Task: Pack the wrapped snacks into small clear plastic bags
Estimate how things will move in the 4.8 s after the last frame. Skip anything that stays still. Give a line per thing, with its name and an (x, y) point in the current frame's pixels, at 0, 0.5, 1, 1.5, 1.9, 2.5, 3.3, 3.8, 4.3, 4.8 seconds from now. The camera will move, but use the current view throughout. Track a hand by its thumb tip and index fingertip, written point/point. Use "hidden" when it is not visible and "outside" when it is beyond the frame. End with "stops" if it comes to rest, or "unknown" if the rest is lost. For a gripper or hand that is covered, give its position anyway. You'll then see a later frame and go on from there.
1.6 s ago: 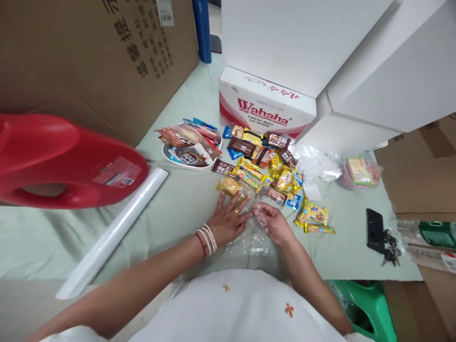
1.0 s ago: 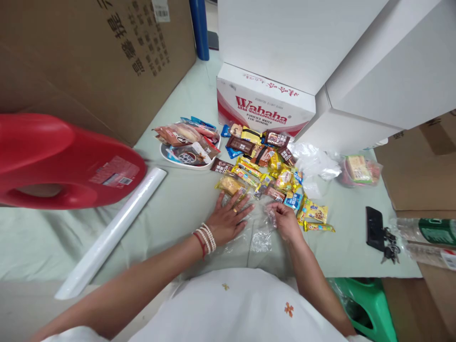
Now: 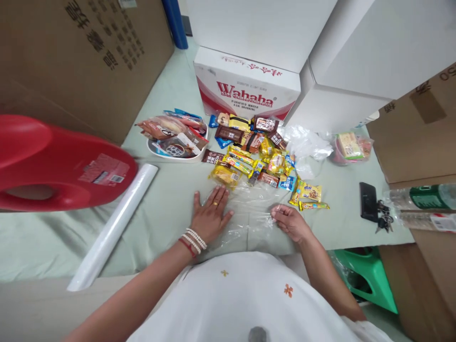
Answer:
clear plastic wrap sheet: (249, 217) (255, 220) (254, 220) (253, 220) (243, 221) (244, 223) (244, 207) (226, 206) (240, 207) (242, 210)
yellow wrapped cake snack: (276, 161) (276, 161) (276, 161) (287, 155) (240, 210) (242, 212) (242, 212) (233, 209) (235, 206) (239, 209)
left hand: (231, 210)/(231, 190) (233, 218)/(234, 199) (230, 214)/(230, 194) (230, 213)/(231, 194) (228, 212)/(230, 193) (201, 248)/(220, 228) (208, 193)/(197, 183) (208, 194)/(213, 191) (241, 217)/(248, 207) (239, 222)/(250, 210)
right hand: (270, 213)/(273, 214) (285, 212)/(285, 213) (295, 185)/(293, 189) (286, 165)/(290, 165) (250, 220)/(249, 225) (269, 252)/(263, 243) (259, 190)/(260, 174) (244, 222)/(232, 222) (251, 227)/(242, 228) (259, 208)/(260, 210)

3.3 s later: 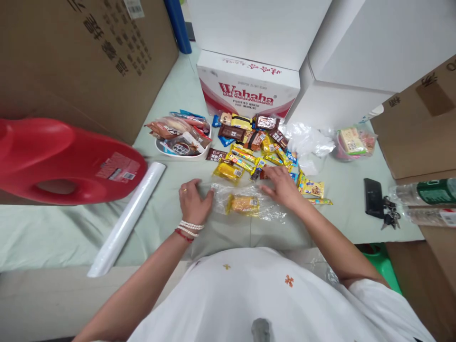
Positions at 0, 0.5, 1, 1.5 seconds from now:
clear plastic wrap sheet: (247, 203) (229, 203) (243, 203) (245, 206)
left hand: (212, 190)/(202, 181) (212, 190)/(216, 188) (244, 213)/(250, 203) (242, 217)/(253, 206)
right hand: (261, 186)/(261, 171) (246, 217)/(236, 217) (254, 221)/(244, 222) (261, 203)/(263, 205)

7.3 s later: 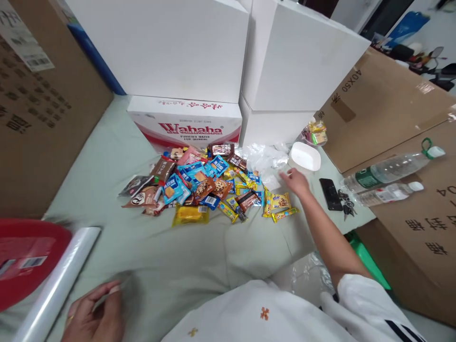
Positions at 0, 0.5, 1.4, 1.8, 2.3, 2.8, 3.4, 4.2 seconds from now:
clear plastic wrap sheet: (271, 179) (228, 222) (221, 235) (219, 231) (223, 247) (227, 256) (218, 248) (231, 254)
left hand: (117, 287)/(122, 281) (205, 239)/(213, 239) (210, 240)/(213, 247) (204, 241)/(209, 241) (171, 242)/(169, 248) (227, 244)/(227, 245) (195, 263)/(191, 265) (195, 243)/(199, 247)
right hand: (284, 172)/(287, 175) (241, 227)/(235, 224) (248, 215)/(247, 216) (237, 224)/(238, 223) (250, 233)/(253, 232) (247, 248)/(248, 247) (243, 242)/(244, 242) (261, 244)/(260, 242)

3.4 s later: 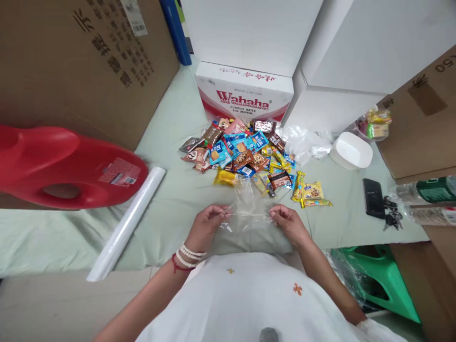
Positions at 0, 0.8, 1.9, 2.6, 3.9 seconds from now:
clear plastic wrap sheet: (248, 211) (256, 220) (260, 224) (251, 228) (254, 223)
left hand: (229, 215)/(224, 217) (230, 201)/(231, 207) (232, 216)/(240, 204) (230, 224)/(231, 212) (225, 225)/(235, 215)
right hand: (270, 213)/(269, 214) (286, 220)/(284, 220) (284, 203)/(283, 205) (274, 224)/(266, 218) (296, 192)/(298, 193)

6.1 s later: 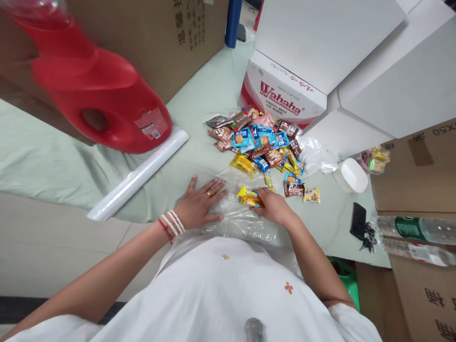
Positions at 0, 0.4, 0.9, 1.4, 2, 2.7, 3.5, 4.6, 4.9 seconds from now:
clear plastic wrap sheet: (241, 207) (241, 207) (242, 207) (245, 204) (246, 206) (246, 209) (247, 199) (233, 194) (235, 196)
bunch of yellow snack bars: (249, 198) (248, 195) (259, 197) (234, 200) (234, 201) (246, 201) (246, 201) (237, 197) (240, 197)
left hand: (223, 215)/(231, 192) (221, 215)/(229, 192) (221, 215)/(228, 192) (222, 215)/(227, 197) (220, 218)/(228, 191) (204, 228)/(218, 220) (214, 192)/(213, 198) (217, 189)/(221, 187) (211, 192)/(220, 193)
right hand: (253, 208)/(254, 197) (249, 209)/(255, 190) (263, 208)/(263, 198) (238, 211)/(237, 192) (233, 211)/(236, 191) (266, 246)/(259, 236) (273, 211)/(268, 210) (248, 211)/(235, 207) (247, 211)/(233, 205)

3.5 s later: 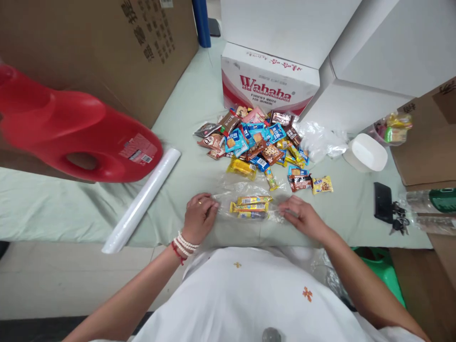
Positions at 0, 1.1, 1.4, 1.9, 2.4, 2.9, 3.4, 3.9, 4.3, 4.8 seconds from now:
clear plastic wrap sheet: (249, 206) (236, 204) (237, 206) (256, 202) (243, 200) (247, 197) (266, 198) (324, 168) (353, 153) (356, 153)
bunch of yellow snack bars: (250, 206) (241, 204) (243, 204) (254, 201) (242, 199) (247, 197) (266, 198) (325, 168) (353, 153) (356, 152)
left hand: (216, 204)/(217, 209) (219, 200)/(223, 196) (212, 205)/(222, 204) (252, 221)/(256, 199) (250, 220)/(255, 204) (216, 209)/(212, 195) (270, 206)/(265, 203) (254, 199)/(248, 197) (233, 203)/(230, 198) (220, 211)/(219, 209)
right hand: (281, 213)/(275, 213) (255, 217)/(241, 215) (253, 216)/(239, 213) (277, 202)/(278, 193) (253, 192)/(251, 195) (244, 209)/(242, 197) (275, 201)/(271, 190) unknown

